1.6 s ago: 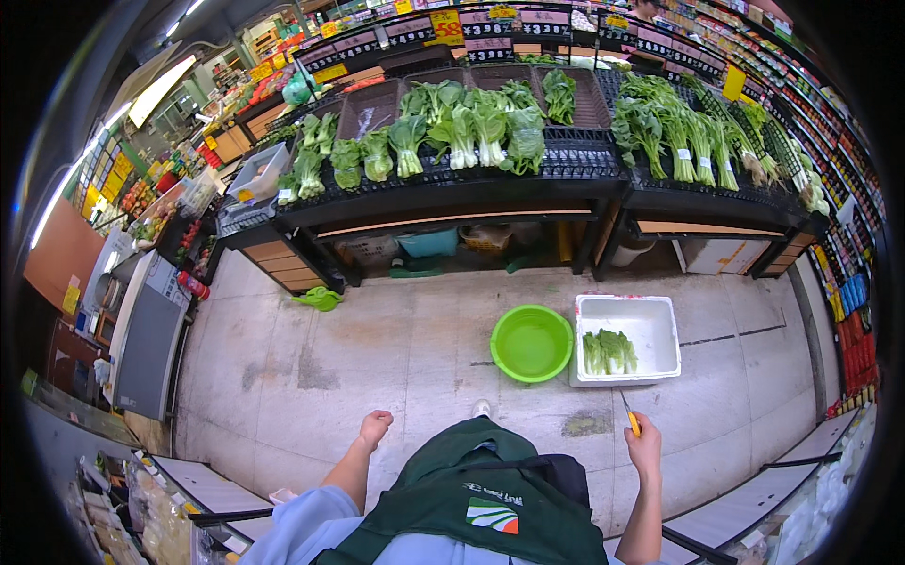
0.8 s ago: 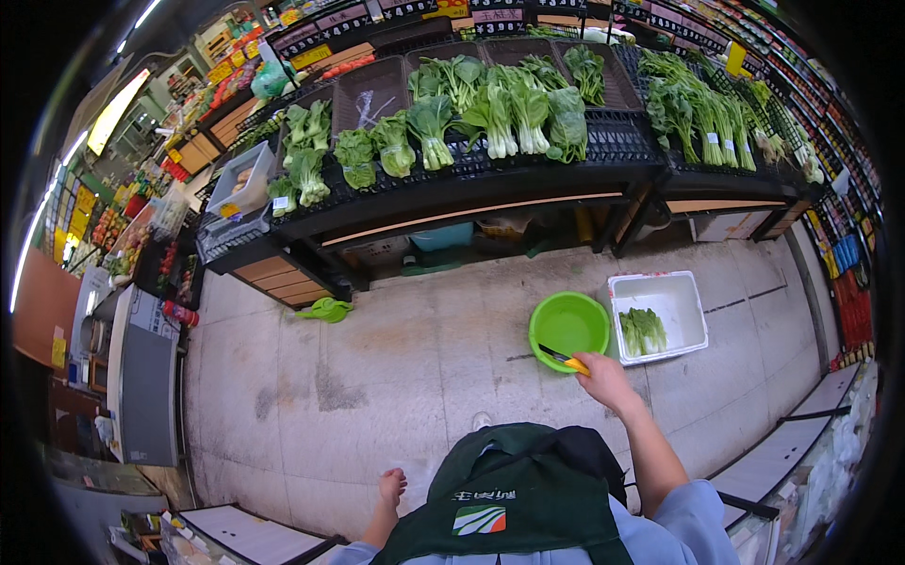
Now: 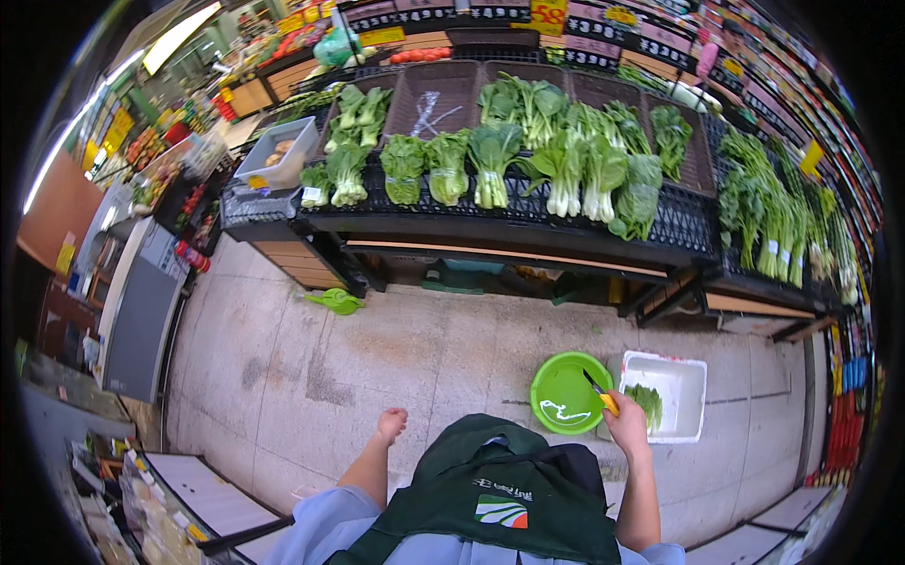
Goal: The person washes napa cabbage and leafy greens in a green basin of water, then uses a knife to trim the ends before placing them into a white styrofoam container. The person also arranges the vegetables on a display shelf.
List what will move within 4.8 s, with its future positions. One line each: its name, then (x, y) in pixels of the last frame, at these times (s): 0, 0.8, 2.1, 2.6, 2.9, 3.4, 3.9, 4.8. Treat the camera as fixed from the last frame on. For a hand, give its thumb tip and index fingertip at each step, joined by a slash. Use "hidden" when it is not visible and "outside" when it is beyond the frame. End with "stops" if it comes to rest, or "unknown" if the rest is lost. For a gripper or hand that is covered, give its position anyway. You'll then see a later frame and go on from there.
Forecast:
yellow-handled knife: (602, 394) (592, 343) (541, 324) (535, 348) (541, 345) (543, 355) (534, 346) (522, 355)
large bunch of bok choy: (363, 103) (363, 103) (364, 98) (368, 107) (363, 107) (367, 108) (367, 112) (339, 85)
left hand: (405, 412)/(404, 411) (334, 187)/(332, 181) (376, 117)/(358, 97) (377, 120)/(364, 110) (373, 120)/(360, 109) (374, 121)/(362, 113) (367, 121)/(360, 118) (331, 89)/(334, 91)
right hand: (606, 412)/(610, 394) (594, 354)/(597, 342) (532, 333)/(540, 333) (524, 353)/(535, 353) (528, 354)/(538, 354) (532, 363)/(540, 360) (518, 352)/(531, 353) (511, 358)/(522, 359)

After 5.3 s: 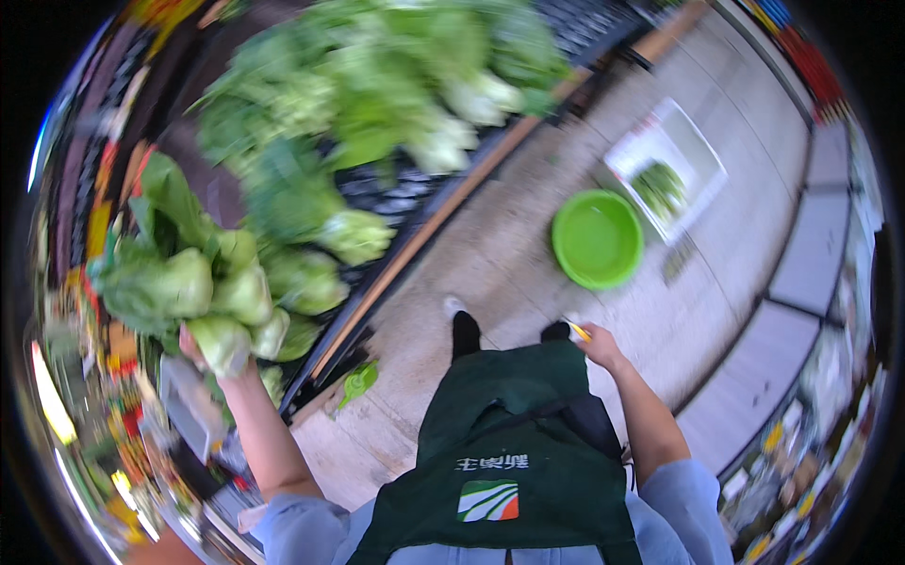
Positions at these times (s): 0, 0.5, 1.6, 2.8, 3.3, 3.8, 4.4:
yellow-handled knife: (577, 331) (588, 362) (580, 389) (558, 303) (538, 295) (532, 295) (537, 289)
large bunch of bok choy: (191, 275) (585, 216) (594, 242) stops
small bunch of bok choy: (188, 332) (188, 332) (188, 332) (188, 332) (205, 326) (207, 320) (207, 310)
left hand: (176, 334)/(186, 285) (579, 238)/(574, 228) (580, 248)/(569, 252) (196, 330)/(177, 335) (210, 323)/(188, 335) (209, 311)/(194, 320) (210, 313)/(197, 318)
right hand: (575, 343)/(577, 331) (593, 374)/(594, 362) (580, 395)/(584, 381) (558, 316)/(557, 300) (537, 311)/(537, 294) stops

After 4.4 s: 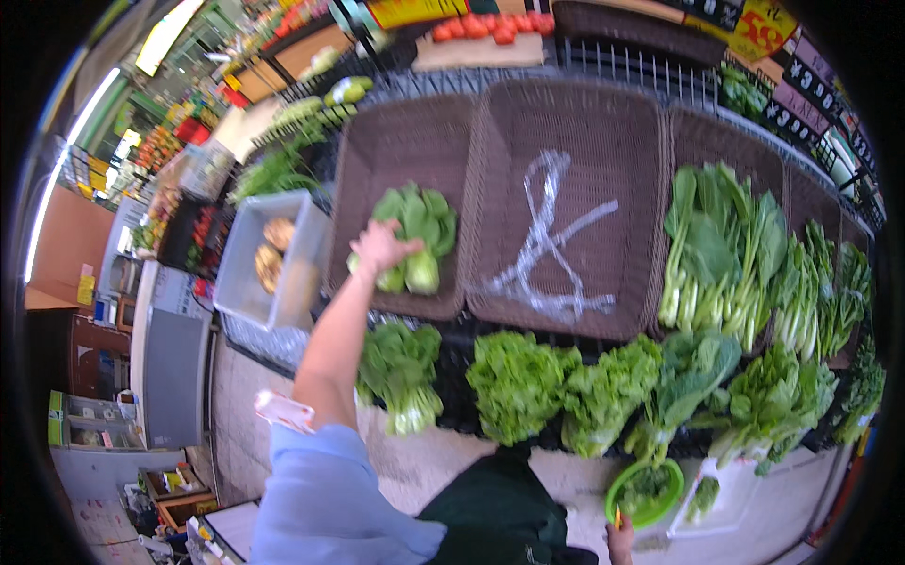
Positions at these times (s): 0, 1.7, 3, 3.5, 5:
yellow-handled knife: (618, 517) outside outside outside (678, 528)
small bunch of bok choy: (407, 240) (669, 518) (648, 560) (644, 558) (644, 498)
left hand: (415, 254)/(388, 230) (679, 502)/(679, 495) (641, 553)/(637, 546) (637, 552)/(633, 548) (641, 490)/(634, 481)
right hand: (602, 525)/(612, 514) outside outside outside (677, 532)/(682, 525)

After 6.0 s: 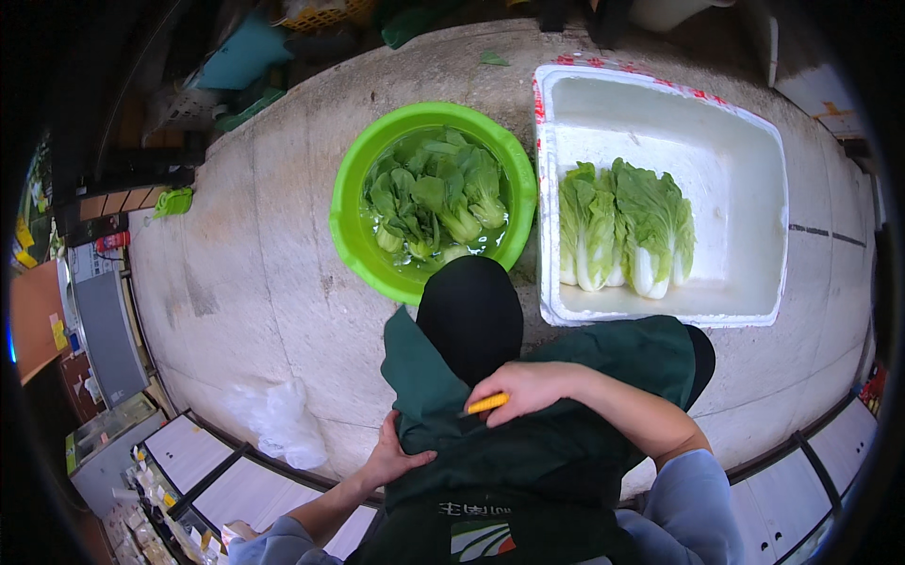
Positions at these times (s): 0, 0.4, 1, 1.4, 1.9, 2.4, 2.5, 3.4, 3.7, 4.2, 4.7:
yellow-handled knife: (485, 404) (465, 391) (565, 237) (557, 250) (542, 245) (558, 251) (559, 250) (561, 245) (560, 244) (560, 245) (551, 244)
left hand: (433, 456)/(397, 409) (422, 469)/(407, 415) (418, 242)/(393, 201) (462, 195)/(423, 164) (446, 192)/(422, 184) (435, 222)/(422, 195) (441, 234)/(426, 204) (473, 275)/(472, 243) (483, 255)/(474, 223) (444, 269)/(447, 226) (481, 252)/(462, 228)
right hand: (489, 424)/(470, 409) (479, 407)/(456, 389) (552, 263)/(569, 234) (543, 272)/(564, 242) stops

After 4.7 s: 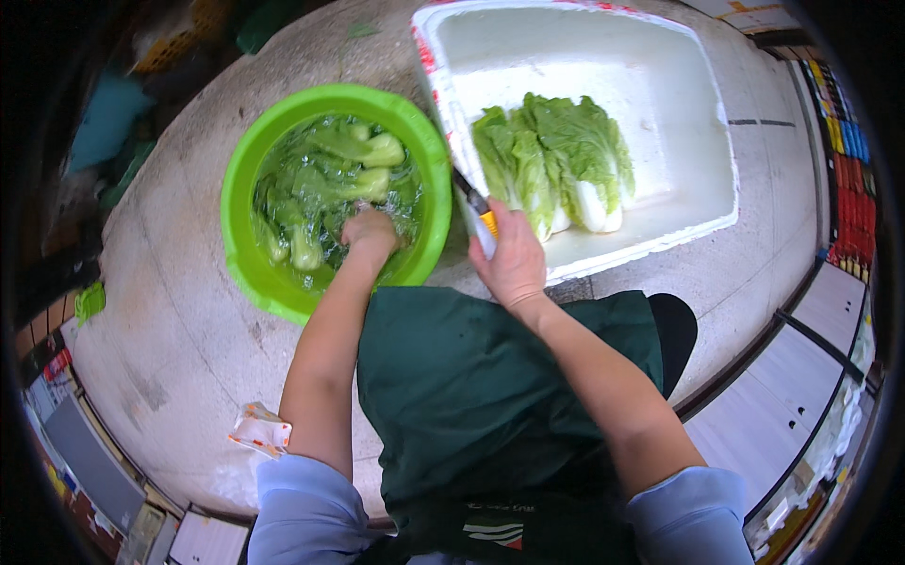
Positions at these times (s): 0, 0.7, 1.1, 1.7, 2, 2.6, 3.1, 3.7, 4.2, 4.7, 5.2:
yellow-handled knife: (481, 209) (473, 208) (577, 207) (567, 213) (566, 215) (577, 213) stops
handful of bok choy: (379, 226) (353, 239) (303, 235) (536, 89) (526, 77) (503, 82) stops
handful of bok choy: hidden hidden hidden hidden hidden hidden (366, 244) (357, 255) (378, 227) (362, 217) (359, 216)
left hand: (403, 243)/(374, 224) (364, 255)/(341, 219) (271, 236)/(258, 218) (472, 54)/(499, 81) (474, 64)/(508, 79) (354, 106)/(355, 98) (343, 245)/(307, 218) (340, 241)/(347, 241) (352, 214)/(374, 206) (333, 207)/(356, 196) (326, 205)/(358, 195)
right hand: (479, 242)/(494, 200) (478, 240)/(493, 202) (584, 228)/(587, 200) (583, 233)/(583, 209) (588, 234)/(585, 208) (595, 233)/(592, 207) (597, 232)/(592, 204) unknown

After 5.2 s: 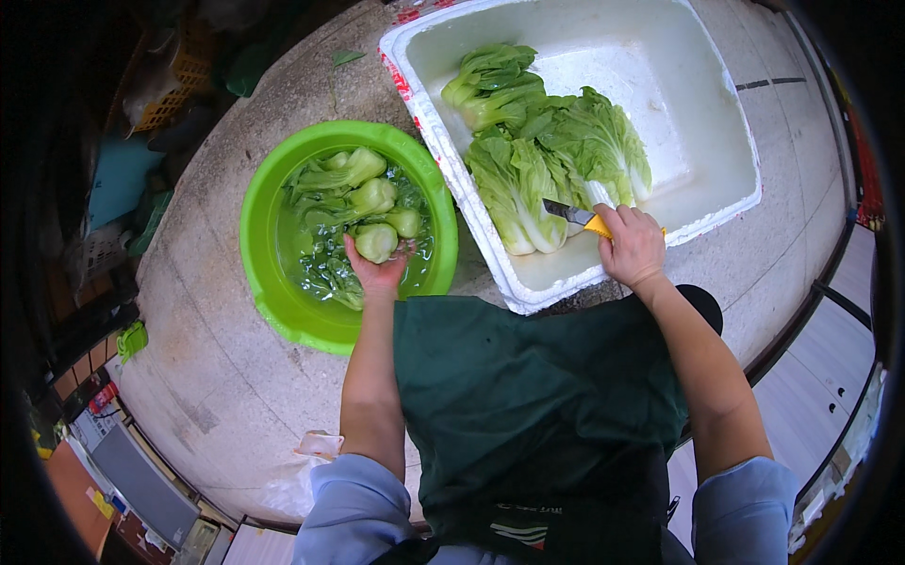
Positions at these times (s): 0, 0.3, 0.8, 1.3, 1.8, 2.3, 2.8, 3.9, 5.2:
handful of bok choy: (376, 240) (366, 249) (296, 270) (428, 69) (483, 82) stops
handful of bok choy: hidden hidden (375, 199) (375, 199) (375, 199) (375, 199) (335, 225) (355, 245) (775, 182)
left hand: (341, 236)/(373, 220) (324, 250)/(358, 221) (252, 299)/(285, 250) (463, 109)/(434, 72) (464, 130)/(477, 79) (332, 164)/(324, 147) (388, 207)/(380, 173) (370, 287)/(344, 253) (455, 122)/(503, 107)

